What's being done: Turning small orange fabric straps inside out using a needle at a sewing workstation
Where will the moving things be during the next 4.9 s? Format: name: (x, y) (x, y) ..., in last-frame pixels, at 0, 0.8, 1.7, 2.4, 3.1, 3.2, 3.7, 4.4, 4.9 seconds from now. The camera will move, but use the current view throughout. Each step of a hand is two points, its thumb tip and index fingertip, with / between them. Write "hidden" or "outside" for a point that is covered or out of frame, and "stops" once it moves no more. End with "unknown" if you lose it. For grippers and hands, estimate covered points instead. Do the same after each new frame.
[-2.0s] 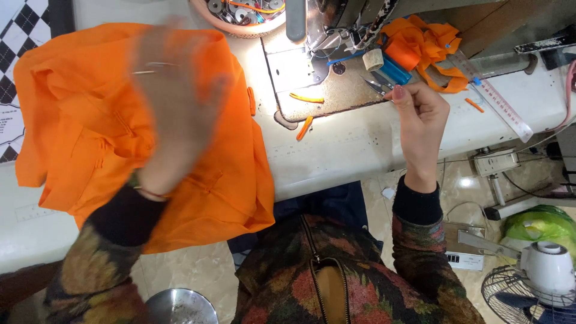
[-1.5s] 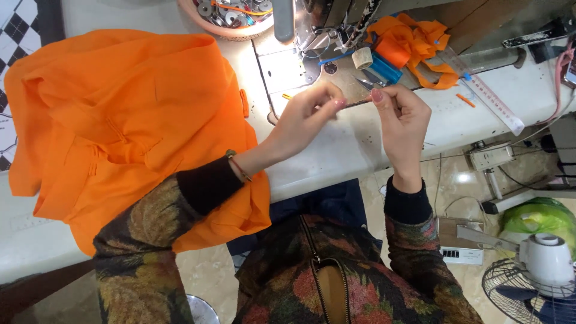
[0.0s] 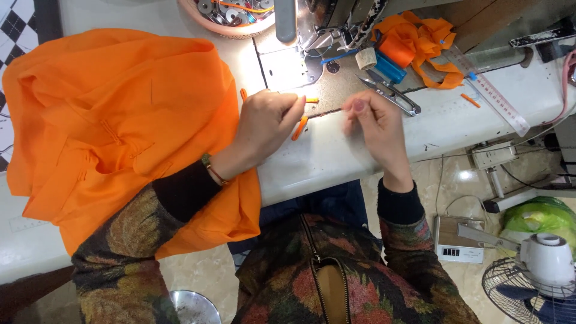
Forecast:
needle with orange thread: (328, 104) (321, 91) (306, 89) (313, 91) (313, 93) (311, 91) (360, 106) (350, 107) (347, 99)
left hand: (302, 97)/(285, 126) (282, 81)/(260, 110) (252, 50)/(227, 87) (257, 62)/(231, 96) (252, 59)/(225, 91) (246, 61)/(219, 87) (196, 51)/(218, 65) (343, 123)/(341, 112) (344, 121)/(343, 103)
right hand: (358, 98)/(348, 122) (381, 126)/(379, 133) (373, 136)/(370, 139) (430, 111)/(423, 121) (429, 118)/(425, 76) (409, 114)/(409, 69) (402, 102)/(390, 71) (379, 100)/(383, 75) (369, 96)/(371, 75)

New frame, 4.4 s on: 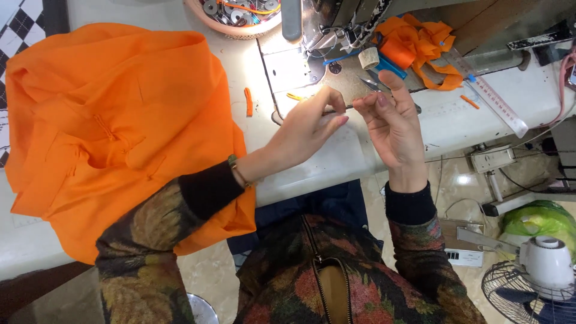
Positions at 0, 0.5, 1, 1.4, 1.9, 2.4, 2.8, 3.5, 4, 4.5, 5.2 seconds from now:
needle with orange thread: (351, 106) (348, 98) (344, 103) (349, 105) (351, 103) (351, 100) (337, 106) (342, 102) (340, 105) (344, 106) (349, 107)
left hand: (344, 121)/(342, 110) (345, 120)/(344, 102) (334, 106)/(340, 115) (335, 110)/(339, 115) (335, 111)/(341, 113) (333, 105)/(339, 106) (331, 100)/(340, 96) (327, 95)/(335, 97) (337, 99)/(347, 98) (320, 109)/(331, 110) (351, 112)/(351, 98)
right hand: (379, 99)/(383, 76) (369, 95)/(371, 75) (363, 94)/(371, 77) (360, 92)/(374, 90) (378, 81)/(380, 98) (373, 89)/(386, 90) (333, 117)/(349, 100) (352, 108)/(365, 101) (340, 104)/(350, 83) (366, 92)/(365, 94) (347, 102)/(349, 104)

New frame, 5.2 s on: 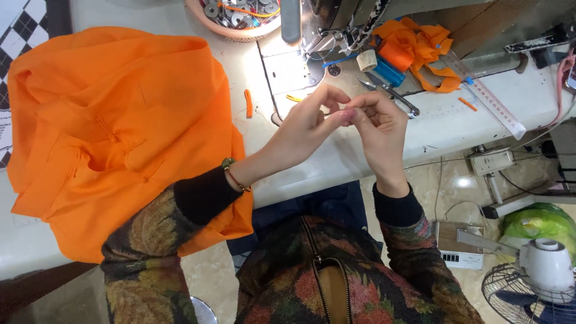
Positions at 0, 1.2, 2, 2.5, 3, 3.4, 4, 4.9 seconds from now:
metal thread snips: (392, 96) (392, 96) (392, 96) (388, 93) (348, 115) (364, 104) (384, 109) (384, 109)
needle with orange thread: (347, 110) (333, 95) (334, 104) (329, 96) (328, 93) (331, 99) (335, 107) (337, 115)
left hand: (349, 115)/(350, 101) (325, 97)/(326, 104) (327, 104)/(330, 106) (321, 100)/(324, 102) (321, 95)/(323, 99) (325, 102)/(328, 102) (331, 106)/(334, 106) (333, 113)/(335, 114)
right hand: (346, 105)/(348, 106) (362, 99)/(347, 89) (357, 91)/(354, 92) (404, 95)/(393, 99) (348, 117)/(344, 130) (365, 105)/(362, 113) outside (341, 112)/(342, 104)

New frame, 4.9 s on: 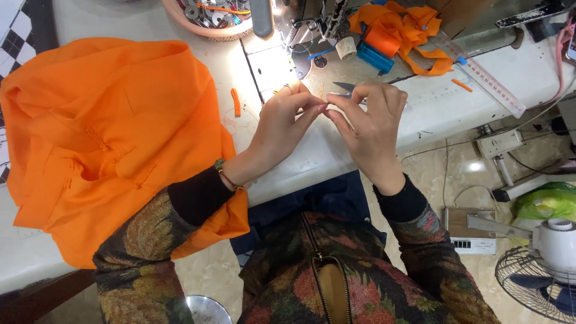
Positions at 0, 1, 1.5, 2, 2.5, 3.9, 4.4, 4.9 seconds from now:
needle with orange thread: (325, 108) (328, 104) (323, 110) (322, 106) (322, 124) (291, 94) (311, 96) (267, 79)
left hand: (321, 106)/(323, 107) (326, 116)/(327, 119) (319, 116)/(320, 118) (313, 109)/(316, 110) (317, 119)/(321, 118) (287, 93)/(291, 97) (260, 98)/(264, 99) (82, 66)/(79, 73)
right hand: (329, 104)/(329, 97) (329, 92)/(327, 88) (326, 105)/(329, 111) (329, 104)/(340, 115) (319, 129)/(342, 136) (298, 115)/(293, 93) (379, 85)/(372, 90) (473, 70)/(469, 81)

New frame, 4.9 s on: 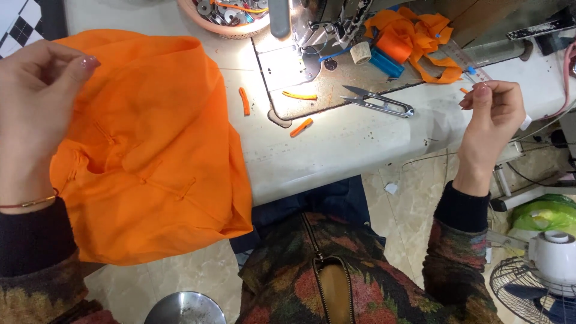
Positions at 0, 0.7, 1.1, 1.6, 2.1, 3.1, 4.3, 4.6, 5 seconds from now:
blue lighter: (386, 63) (386, 63) (386, 63) (386, 63) (386, 63) (386, 63) (344, 107) (345, 112) (356, 103)
small orange fabric strap: (300, 95) (300, 95) (300, 95) (300, 95) (305, 97) (308, 92) (307, 99) (308, 100) (315, 96)
needle with orange thread: (279, 79) (285, 105) (320, 157) (331, 189) (351, 123) (321, 117) (327, 145) stops
left hand: (94, 57)/(90, 64) (84, 40)/(86, 50) (266, 169)/(266, 171) (331, 189)/(326, 188) (301, 105)/(299, 87) (309, 102)/(312, 97) (312, 104)/(317, 108) stops
right hand: (485, 81)/(480, 91) (491, 150)/(484, 150) (485, 149)/(480, 147) (333, 188)/(332, 187) (348, 120)/(353, 121) (318, 99)/(325, 104) (318, 102)/(317, 92) (319, 103)/(321, 101) (346, 108)/(336, 95)

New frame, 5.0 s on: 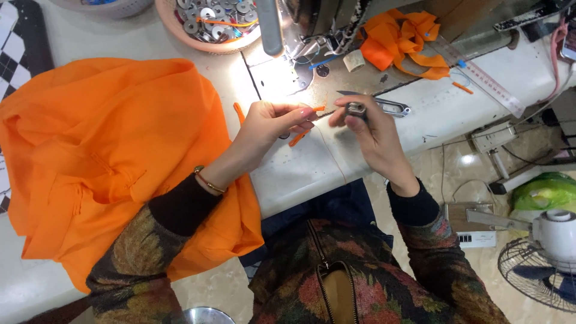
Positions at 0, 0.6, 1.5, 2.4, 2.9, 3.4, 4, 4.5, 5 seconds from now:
blue lighter: (356, 111) (353, 108) (339, 122) (336, 121) (337, 121) (339, 119) (341, 113) (352, 82) (363, 79)
small orange fabric strap: (315, 110) (322, 116) stops
left hand: (311, 111)/(314, 113) (313, 119)/(317, 119) (313, 119)/(316, 119) (315, 122)/(317, 120) (316, 123)/(317, 121) (317, 125)/(317, 121) (317, 127)/(316, 124) (315, 122)/(318, 122) (314, 120)/(319, 124)
right hand: (345, 115)/(333, 102) (361, 111)/(334, 109) (349, 108)/(331, 137) (346, 108)/(330, 134) (345, 107)/(332, 134) (346, 107)/(335, 131) (352, 100)/(338, 123) (343, 85)/(353, 79) (322, 122)/(327, 116)

